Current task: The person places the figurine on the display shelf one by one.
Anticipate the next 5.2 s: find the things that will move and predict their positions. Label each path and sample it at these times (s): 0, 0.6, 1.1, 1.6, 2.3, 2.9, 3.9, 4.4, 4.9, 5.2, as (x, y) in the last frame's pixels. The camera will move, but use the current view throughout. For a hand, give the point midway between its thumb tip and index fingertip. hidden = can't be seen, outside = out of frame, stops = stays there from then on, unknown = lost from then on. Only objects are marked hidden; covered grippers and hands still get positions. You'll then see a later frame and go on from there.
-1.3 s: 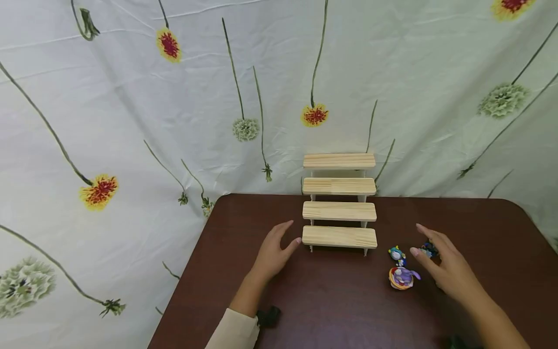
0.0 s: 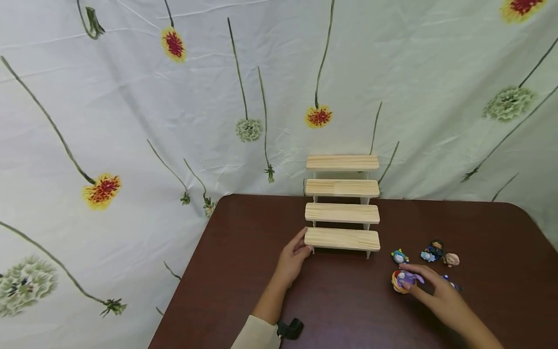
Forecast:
purple rabbit figurine: (405, 281) (404, 280) (402, 277) (398, 265) (396, 250) (387, 231) (383, 201) (381, 188) (379, 169) (378, 162)
right hand: (390, 274) (389, 274) (387, 269) (383, 260) (381, 243) (374, 225) (372, 195) (369, 179) (367, 162) (365, 155)

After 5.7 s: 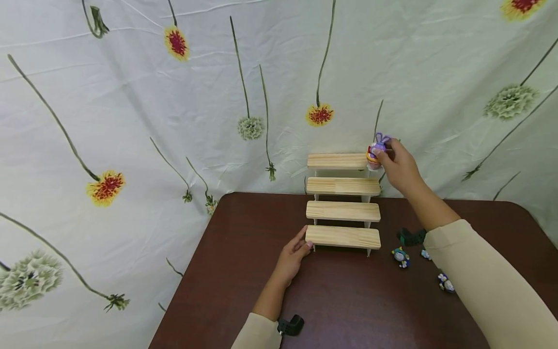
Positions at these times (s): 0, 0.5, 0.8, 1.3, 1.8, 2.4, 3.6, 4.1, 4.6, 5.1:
right hand: (364, 147) (361, 143) (359, 143) (358, 142) (359, 140) (374, 140) (390, 179) (391, 197) (391, 215) (389, 234)

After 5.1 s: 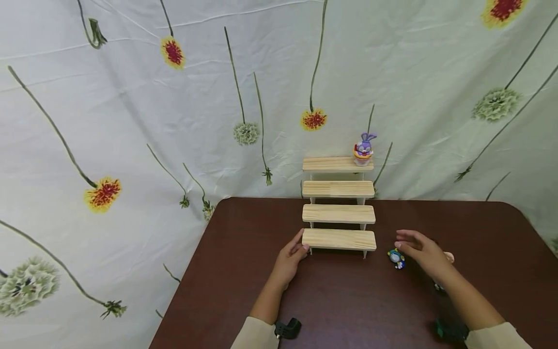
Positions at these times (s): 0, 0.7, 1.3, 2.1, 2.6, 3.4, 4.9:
small teal and white figurine: (396, 258) (396, 258) (394, 257) (395, 258) (395, 257) (392, 248) (381, 234)
right hand: (384, 235) (381, 246) (380, 253) (381, 255) (381, 253) (377, 243) (368, 228)

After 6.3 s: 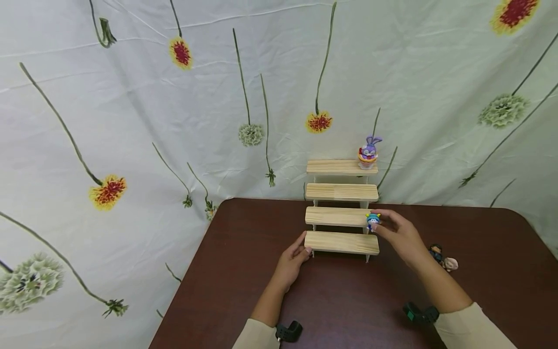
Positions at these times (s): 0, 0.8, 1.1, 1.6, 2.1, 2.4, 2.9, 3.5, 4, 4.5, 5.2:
small teal and white figurine: (373, 222) (365, 214) (362, 211) (355, 204) (347, 198) (343, 194) (338, 191) stops
right hand: (359, 216) (351, 210) (349, 206) (342, 199) (333, 192) (329, 189) (325, 186) stops

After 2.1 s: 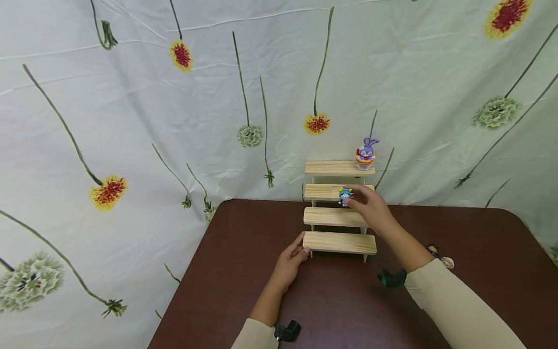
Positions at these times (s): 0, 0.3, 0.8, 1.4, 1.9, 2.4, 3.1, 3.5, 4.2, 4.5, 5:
small teal and white figurine: (345, 198) (341, 194) (336, 191) stops
right hand: (331, 192) (327, 190) (323, 187) (321, 185) (320, 185) (320, 186) (321, 185) (324, 182) (337, 182) (349, 183) (363, 190)

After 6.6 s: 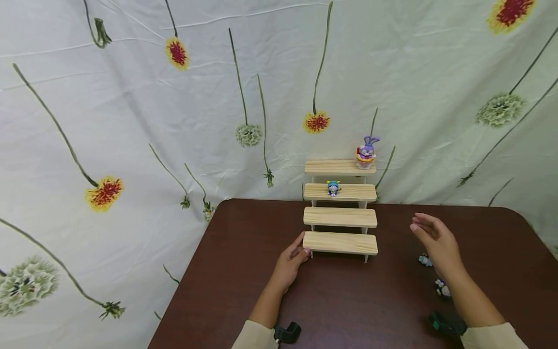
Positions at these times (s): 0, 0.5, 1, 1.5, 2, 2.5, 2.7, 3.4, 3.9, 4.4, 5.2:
small dark blue and white figurine: (442, 288) (442, 288) (442, 288) (442, 288) (454, 289) (458, 288) (459, 288) (457, 286) (458, 283) (445, 282) (437, 274)
right hand: (400, 219) (408, 233) (418, 248) (428, 262) (436, 271) (438, 276) (438, 276) (438, 274) (435, 271) (421, 277) (414, 270)

